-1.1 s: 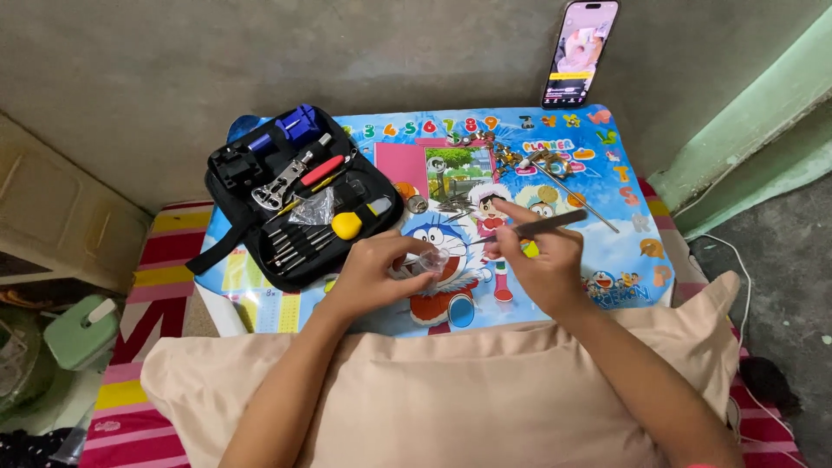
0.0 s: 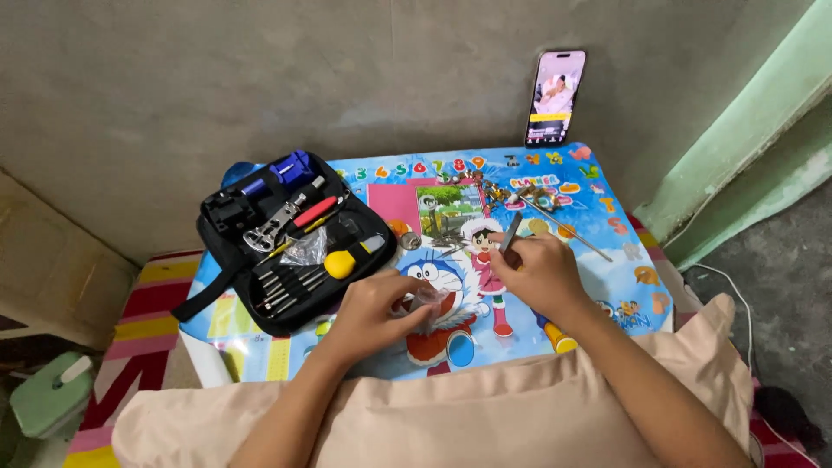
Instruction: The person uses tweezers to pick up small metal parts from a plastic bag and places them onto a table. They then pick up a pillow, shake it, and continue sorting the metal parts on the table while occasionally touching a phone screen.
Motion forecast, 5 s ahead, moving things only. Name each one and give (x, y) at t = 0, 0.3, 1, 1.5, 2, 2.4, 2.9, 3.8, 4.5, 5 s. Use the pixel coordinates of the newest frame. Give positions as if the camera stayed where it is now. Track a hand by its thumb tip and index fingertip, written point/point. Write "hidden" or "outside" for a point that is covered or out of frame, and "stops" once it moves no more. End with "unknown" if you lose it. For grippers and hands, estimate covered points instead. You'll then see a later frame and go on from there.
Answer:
metal tweezers: (508, 237) (512, 234) (507, 237) (507, 241) (507, 239) (506, 244) (523, 258) (503, 275) (527, 246) (489, 240)
small clear plastic bag of parts: (421, 299) (420, 300) (421, 296) (422, 298) (420, 298) (426, 302) (444, 312) stops
left hand: (433, 305)/(430, 293) (435, 305)/(432, 292) (433, 303)/(431, 288) (432, 304)/(431, 290) (431, 305)/(431, 292) (433, 311)/(435, 298) (450, 322)/(454, 303) (444, 315)/(452, 305) (443, 315)/(448, 306) (448, 321)/(452, 303)
right hand: (493, 253)/(505, 267) (496, 250)/(498, 249) (490, 252)/(492, 245) (491, 251)/(499, 253) (496, 253)/(506, 263) (493, 254)/(488, 258) (498, 268)/(480, 257) (476, 288)/(460, 272) (502, 249)/(485, 241) (480, 239)/(476, 242)

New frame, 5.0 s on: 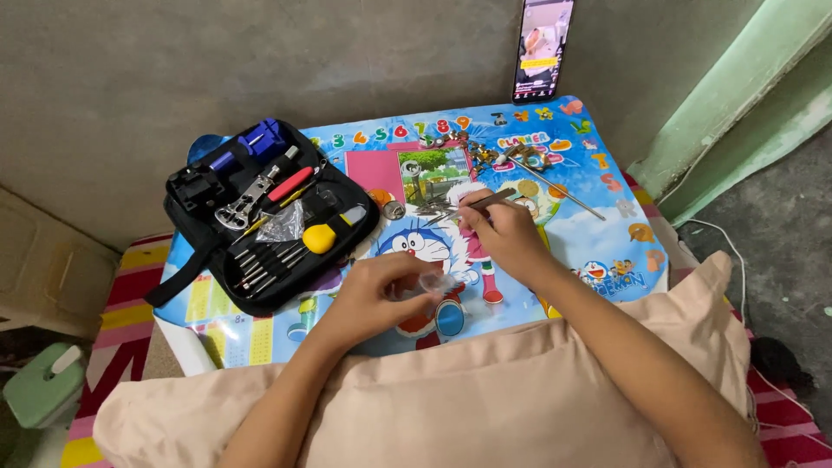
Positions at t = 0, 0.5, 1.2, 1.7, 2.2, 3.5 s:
metal tweezers: (476, 205) (478, 211) (480, 210) (493, 205) (496, 218) (490, 215)
small clear plastic bag of parts: (432, 283) (435, 284) (435, 283) (434, 281) (423, 270) (420, 267)
left hand: (434, 292)/(438, 274) (431, 293)/(437, 278) (431, 292)/(437, 276) (430, 291)/(436, 275) (423, 277)/(428, 264) (419, 276)/(420, 259)
right hand: (466, 205)/(462, 209) (458, 214)/(454, 213) (462, 216)/(458, 214) (475, 207)/(466, 211) (475, 224)/(462, 233) (471, 215)/(461, 230)

